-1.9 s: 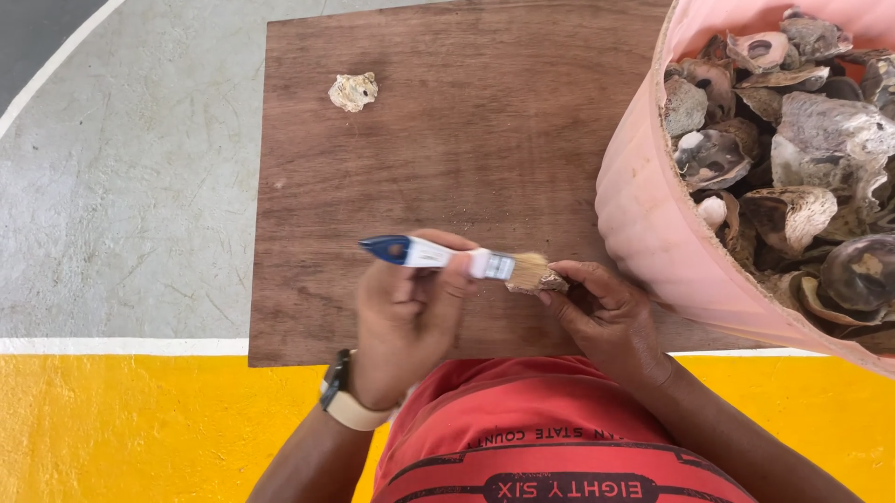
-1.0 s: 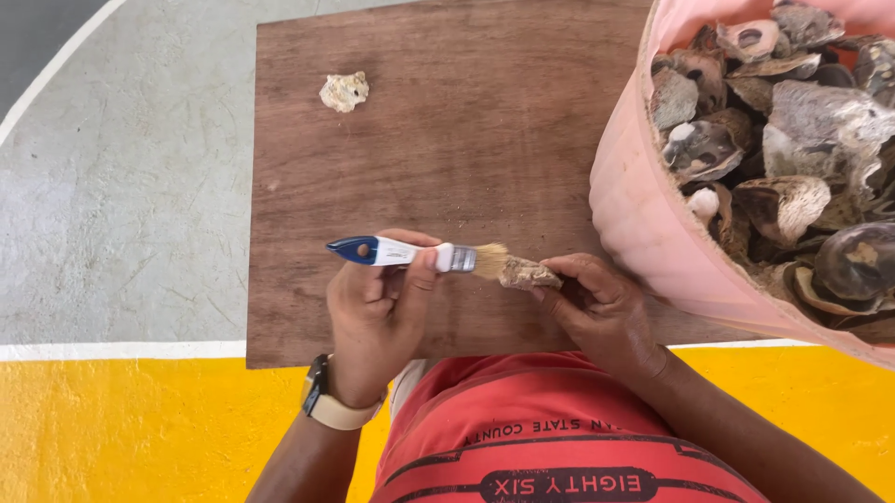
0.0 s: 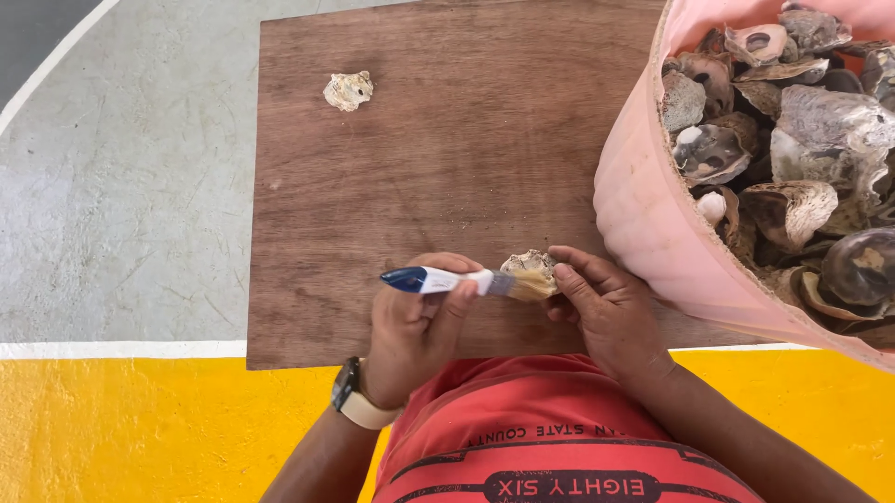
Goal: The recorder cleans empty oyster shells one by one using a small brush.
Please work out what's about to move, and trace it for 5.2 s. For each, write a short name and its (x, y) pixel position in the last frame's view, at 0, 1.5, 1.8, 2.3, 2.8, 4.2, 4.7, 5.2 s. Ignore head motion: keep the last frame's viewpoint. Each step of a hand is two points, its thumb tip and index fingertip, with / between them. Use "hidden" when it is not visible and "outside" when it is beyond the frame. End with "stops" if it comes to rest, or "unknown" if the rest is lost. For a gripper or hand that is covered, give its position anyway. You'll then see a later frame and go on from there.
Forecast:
small brush with blue and white handle: (464, 282) (414, 255) (412, 249) (433, 254) (491, 283) (434, 256) (411, 251) (424, 262)
left hand: (470, 285)/(466, 269) (421, 252)/(426, 245) (417, 246)/(420, 244) (446, 253)/(445, 242) (506, 289)/(493, 269) (445, 252)/(435, 248) (423, 246)/(417, 245) (432, 260)/(429, 252)
right hand: (563, 271)/(550, 255) (552, 283)/(543, 267) (549, 287)/(544, 268) (546, 294)/(543, 269) (554, 302)/(550, 256) (544, 304)/(539, 281) (547, 302)/(543, 276) (552, 276)/(551, 248)

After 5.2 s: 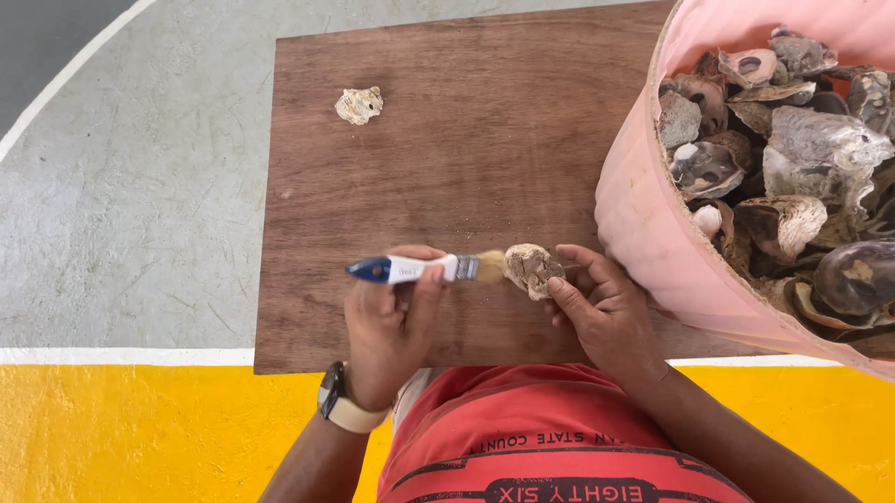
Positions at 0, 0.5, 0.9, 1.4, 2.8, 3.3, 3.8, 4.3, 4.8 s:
small brush with blue and white handle: (429, 268) (427, 282) (426, 270) (435, 271) (488, 292) (488, 298) (462, 273) (448, 277) (460, 286)
left hand: (437, 267)/(435, 259) (440, 282)/(431, 270) (436, 271)/(428, 261) (447, 270)/(443, 261) (500, 297)/(487, 282) (503, 304)/(490, 294) (477, 275)/(464, 263) (461, 275)/(448, 264) (474, 285)/(459, 274)
right hand: (554, 284)/(552, 256) (561, 281)/(548, 263) (561, 281)/(548, 263) (560, 282)/(547, 265) (565, 267)/(548, 294) stops

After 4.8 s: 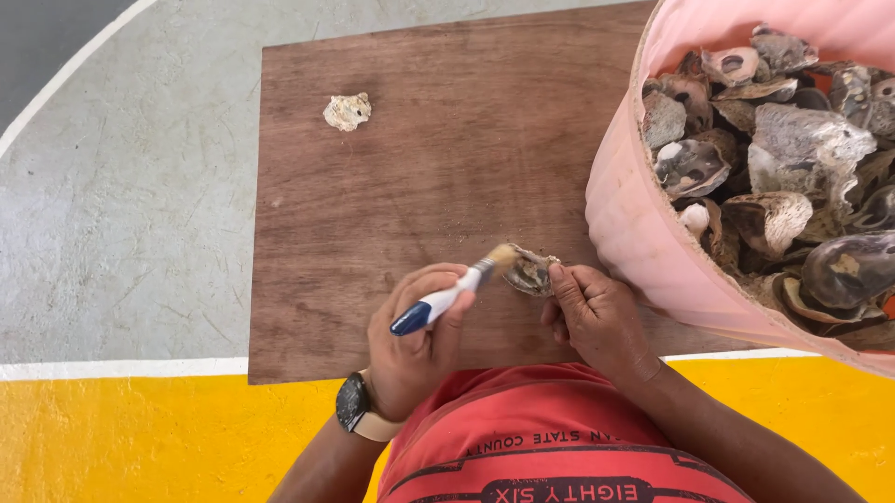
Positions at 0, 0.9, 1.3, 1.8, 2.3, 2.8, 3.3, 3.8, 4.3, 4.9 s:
small brush with blue and white handle: (453, 292) (475, 294) (482, 293) (459, 282) (457, 296) (468, 298) (374, 283) (386, 287) (434, 274) (436, 274)
oblong beige oyster shell: (530, 272) (524, 267) (524, 265) (524, 272) (527, 275) (519, 275) (412, 131) (369, 81) stops
round whitish oyster shell with hole: (831, 140) (831, 140) (831, 140) (831, 140) (831, 140) (831, 140) (831, 140) (831, 140) (831, 140) (829, 109)
left hand: (468, 290)/(452, 280) (486, 297)/(474, 282) (495, 300)/(483, 285) (473, 287)/(464, 271) (472, 297)/(459, 285) (484, 303)/(472, 288) (391, 283)/(366, 273) (405, 289)/(372, 277) (448, 279)/(437, 264) (448, 279)/(441, 263)
right hand: (555, 272)/(544, 300) (556, 272)/(543, 296) (556, 275)/(542, 296) (554, 275)/(540, 298) (554, 275)/(542, 298) (550, 275)/(540, 299) (440, 134)/(435, 143) (413, 126)/(421, 88) (829, 411)/(839, 310) (846, 174)/(848, 121)

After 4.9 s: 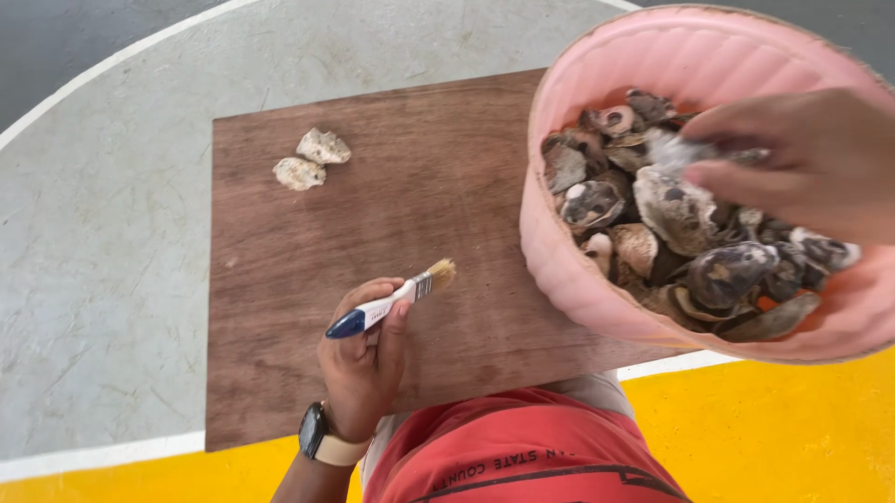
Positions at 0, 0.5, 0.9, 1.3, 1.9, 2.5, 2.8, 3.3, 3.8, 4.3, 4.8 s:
small brush with blue and white handle: (392, 300) (384, 295) (429, 272) (419, 314) (396, 307) (400, 307) (394, 300) (393, 317) (410, 320) (424, 304) (417, 283)
round whitish oyster shell with hole: (677, 151) (478, 331) (511, 341) (474, 317) (473, 312) (475, 315) (473, 312) (475, 309) (476, 309) (475, 313) (469, 315)
left hand: (402, 304)/(395, 291) (394, 297)/(391, 289) (434, 272)/(427, 267) (425, 314)/(424, 303) (401, 304)/(396, 301) (413, 304)/(405, 296) (406, 299)/(394, 296) (404, 316)/(393, 307) (420, 321)/(416, 310) (433, 304)/(424, 297) (420, 280)/(409, 278)
right hand: (695, 198)/(694, 158) (492, 368)/(480, 316) (526, 376)/(519, 328) (483, 348)/(483, 306) (488, 335)/(485, 299) (490, 336)/(494, 286) (490, 335)/(493, 286) (496, 317)/(492, 294) (494, 319)/(491, 295) (491, 322)/(489, 296) (490, 325)/(488, 298)

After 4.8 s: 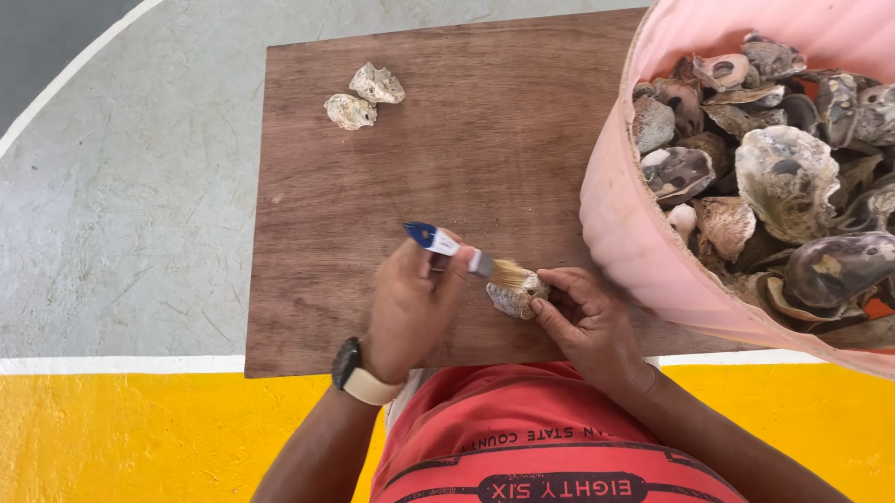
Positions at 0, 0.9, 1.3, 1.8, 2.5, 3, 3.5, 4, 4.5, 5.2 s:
small brush with blue and white handle: (464, 254) (430, 265) (418, 284) (456, 281) (478, 282) (455, 272) (451, 274) (470, 286) (483, 292) (480, 287)
round whitish oyster shell with hole: (516, 293) (518, 290) (520, 275) (524, 282) stops
left hand: (468, 251)/(456, 248) (441, 258)/(429, 259) (430, 283)/(424, 277) (468, 287)/(454, 275) (491, 286)/(473, 275) (467, 274)/(454, 269) (467, 276)/(456, 266) (487, 291)/(471, 274) (493, 299)/(480, 286) (496, 294)/(482, 280)
right hand: (539, 307)/(539, 276) (540, 306)/(539, 275) (543, 293)/(540, 274) (549, 284)/(539, 292) stops

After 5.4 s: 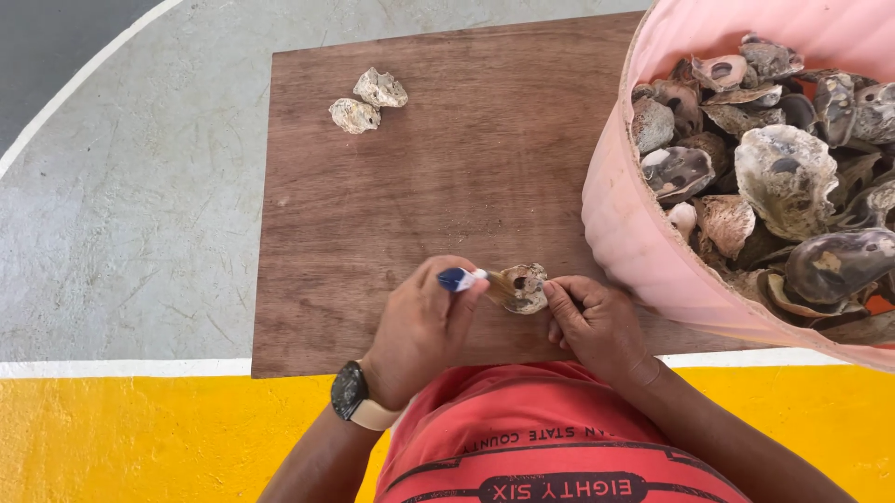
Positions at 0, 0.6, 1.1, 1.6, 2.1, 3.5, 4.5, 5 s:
round whitish oyster shell with hole: (523, 288) (521, 287) (522, 288) (521, 289) (519, 287) (493, 193) stops
left hand: (482, 285)/(470, 275) (484, 288)/(473, 274) (477, 289)/(465, 279) (499, 295)/(487, 276) (475, 274)/(466, 257) (477, 286)/(490, 249) (480, 288)/(491, 256) (489, 276)/(498, 243)
right hand: (547, 290)/(540, 296) (545, 293)/(539, 291) (545, 292)/(538, 289) (542, 300)/(543, 274) (541, 299)/(538, 282) (525, 181)/(499, 170) (525, 185)/(497, 176) (524, 186)/(498, 180)

